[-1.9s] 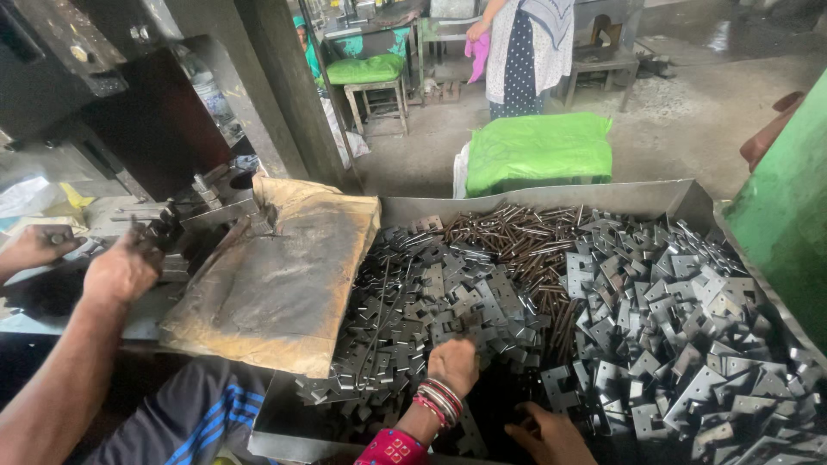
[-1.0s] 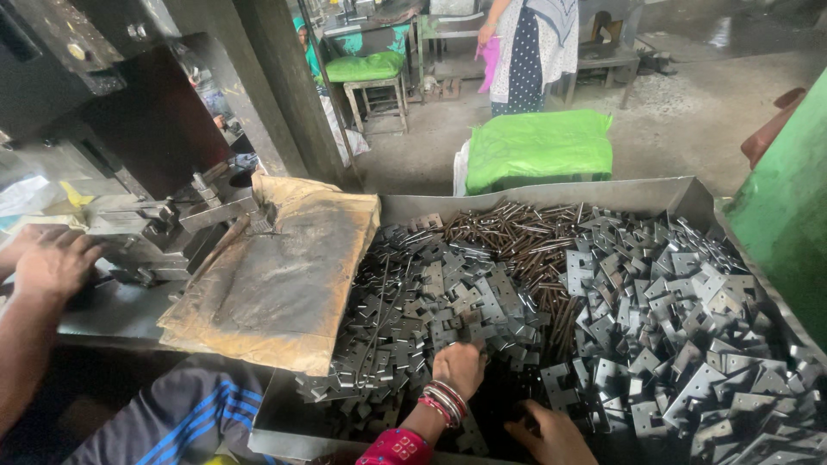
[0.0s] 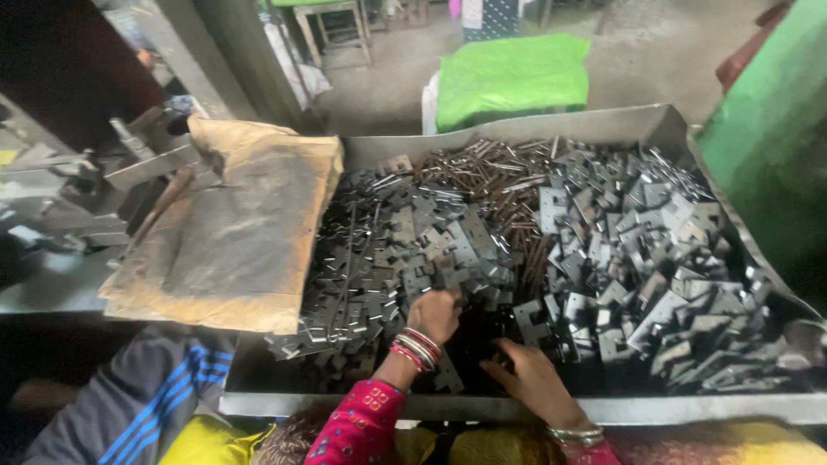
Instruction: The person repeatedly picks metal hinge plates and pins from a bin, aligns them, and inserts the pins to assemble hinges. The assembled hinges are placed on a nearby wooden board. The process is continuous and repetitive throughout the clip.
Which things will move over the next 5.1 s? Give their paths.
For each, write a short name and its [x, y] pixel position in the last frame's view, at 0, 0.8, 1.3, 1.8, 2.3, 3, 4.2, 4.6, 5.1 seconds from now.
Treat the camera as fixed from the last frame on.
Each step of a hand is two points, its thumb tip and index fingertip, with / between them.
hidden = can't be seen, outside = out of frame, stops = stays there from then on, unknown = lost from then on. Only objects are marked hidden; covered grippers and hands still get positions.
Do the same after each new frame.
large notched steel hinge plate: [531, 322] [538, 338] [580, 252] [507, 312] [521, 310] [510, 315] [249, 255] stops
small steel hinge leaf: hidden hidden hidden [457, 300] [441, 292] [496, 309] [233, 268] stops
left hand: [458, 310]/[457, 301] [466, 304]/[464, 281] [482, 355]/[473, 331] [461, 323]/[454, 306] [453, 287]/[457, 276] [493, 321]/[488, 307] [342, 249]/[319, 229] [412, 295]/[395, 279] [388, 287]/[384, 269]
right hand: [485, 365]/[494, 342] [527, 320]/[533, 307] [601, 276]/[612, 253] [492, 326]/[493, 312] [506, 323]/[505, 318] [537, 306]/[504, 313] [467, 367]/[474, 342] [469, 370]/[476, 345] [469, 372]/[478, 349]

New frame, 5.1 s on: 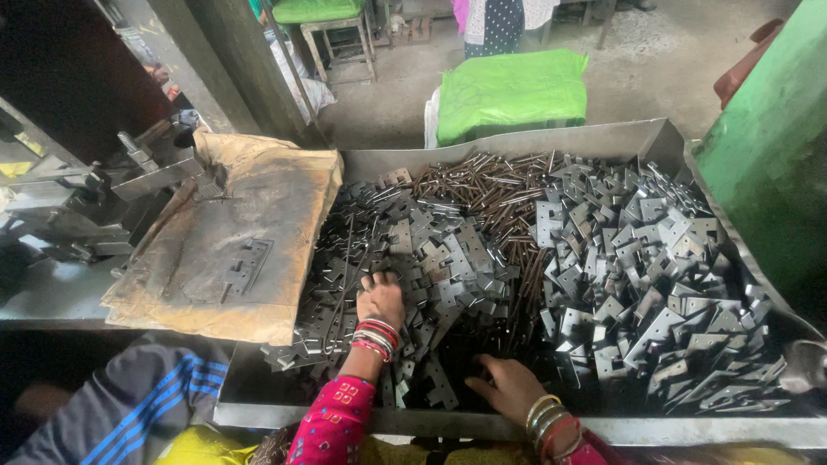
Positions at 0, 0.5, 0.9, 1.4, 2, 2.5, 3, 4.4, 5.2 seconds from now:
left hand: [391, 298]/[386, 280] [393, 299]/[392, 285] [414, 307]/[415, 293] [435, 315]/[430, 301] [432, 293]/[429, 287] [433, 278]/[438, 277] [449, 305]/[443, 301] [434, 323]/[435, 317] [436, 333]/[433, 323]

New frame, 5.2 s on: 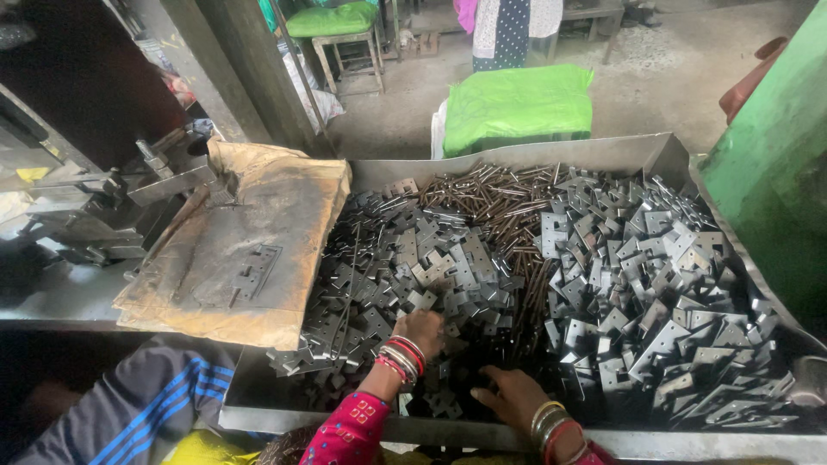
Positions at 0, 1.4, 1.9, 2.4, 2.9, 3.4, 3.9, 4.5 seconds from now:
small steel hinge leaf: hidden [460, 322] [490, 342] [486, 339] [487, 346] [488, 348] [488, 347] [478, 324]
thin metal hinge pin: hidden hidden [515, 338] [513, 337] [510, 342] [508, 344] [508, 343] [489, 328]
left hand: [441, 340]/[437, 330] [461, 320]/[450, 307] [487, 355]/[488, 343] [486, 354]/[488, 337] [488, 365]/[490, 342] [486, 366]/[488, 344] [488, 366]/[488, 345] [479, 341]/[483, 319]
right hand: [473, 393]/[482, 372] [484, 383]/[479, 369] [526, 338]/[525, 334] [523, 340]/[527, 324] [519, 343]/[517, 333] [516, 344]/[516, 333] [514, 343]/[515, 331] [556, 349]/[575, 329]

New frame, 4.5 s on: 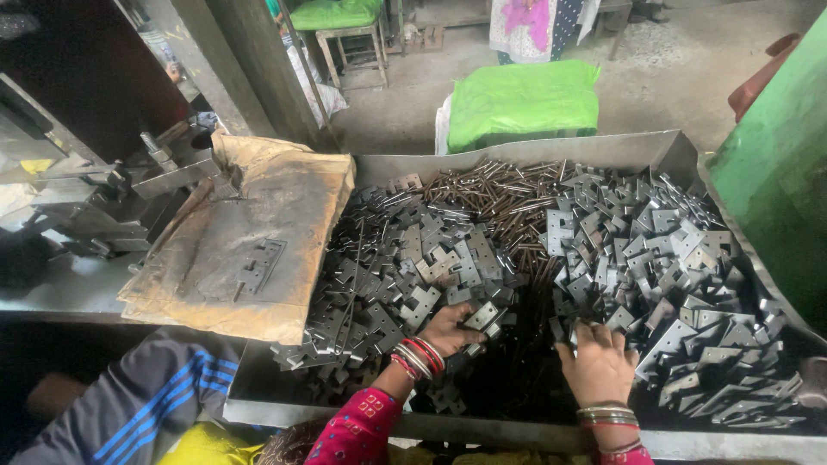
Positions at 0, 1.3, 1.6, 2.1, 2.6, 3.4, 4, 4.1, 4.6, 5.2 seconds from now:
small steel hinge leaf: [482, 320] [490, 317] [493, 330] [496, 327] [508, 350] [517, 350] [509, 332] [507, 329] [442, 277] hidden
thin metal hinge pin: [492, 324] hidden hidden hidden hidden hidden hidden hidden hidden [521, 370]
large notched steel hinge plate: hidden [521, 324] [517, 341] [520, 334] [528, 343] [530, 346] [538, 340] [543, 341] [549, 330] [540, 346]
left hand: [482, 337]/[486, 316] [490, 330]/[487, 315] [499, 333]/[497, 325] [496, 331]/[485, 313] [511, 351]/[515, 342] [537, 378]/[523, 338] [515, 349]/[512, 331] [504, 342]/[505, 328] [449, 271]/[456, 260] [527, 275]/[531, 266]
right hand: [560, 347]/[579, 326] [528, 349]/[530, 340] [497, 374]/[492, 360] [542, 339]/[548, 325] [543, 339]/[555, 323] [546, 346]/[525, 345] [532, 349]/[526, 337] [532, 347]/[533, 339] [536, 332]/[529, 317] [528, 348]/[528, 336]

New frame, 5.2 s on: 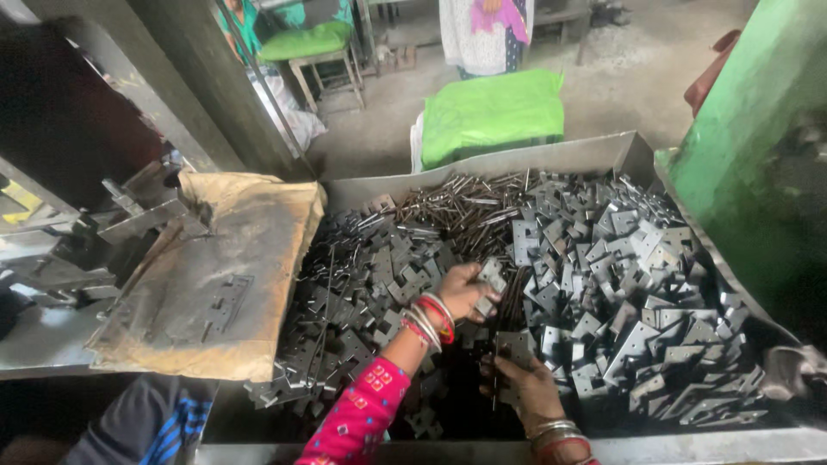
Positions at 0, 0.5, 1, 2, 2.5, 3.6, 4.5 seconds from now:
thin metal hinge pin: [496, 381] [497, 372] [498, 364] [496, 382] [497, 374] stops
small steel hinge leaf: [490, 283] [462, 340] [476, 346] [496, 268] [459, 318] [451, 318] [453, 351]
left hand: [494, 285]/[498, 276] [461, 347]/[463, 340] [478, 360]/[477, 344] [478, 268]/[488, 269] [459, 328]/[459, 274] [441, 327]/[457, 306] [449, 356]/[448, 338]

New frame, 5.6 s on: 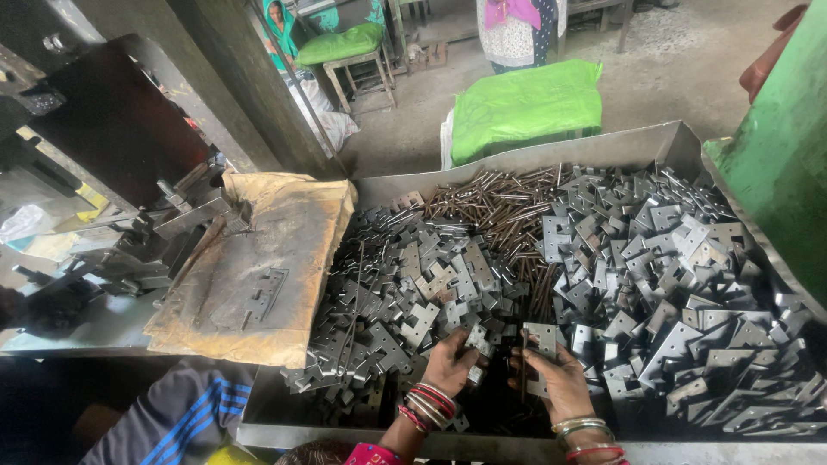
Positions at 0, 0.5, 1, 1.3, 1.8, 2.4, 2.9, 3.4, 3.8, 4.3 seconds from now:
large notched steel hinge plate: [539, 350] [539, 349] [540, 347] [539, 348] [540, 348] [542, 344] [518, 347] [500, 349] stops
small steel hinge leaf: [478, 346] [479, 347] [480, 344] [480, 344] [487, 340] [504, 350] [507, 347] [492, 347] stops
left hand: [475, 352]/[473, 331] [477, 352]/[474, 330] [477, 352]/[476, 334] [477, 352]/[475, 336] [481, 349]/[487, 335] [501, 362]/[500, 341] [515, 379]/[504, 347] [487, 357]/[491, 344] [494, 364]/[495, 349] [495, 366]/[497, 350]
right hand: [529, 355]/[534, 340] [529, 354]/[531, 339] [529, 354]/[529, 339] [527, 353]/[527, 339] [530, 355]/[537, 339] [532, 353]/[534, 336] [534, 338]/[525, 344] [536, 332]/[513, 330] [526, 339]/[518, 333] [519, 348]/[517, 335]

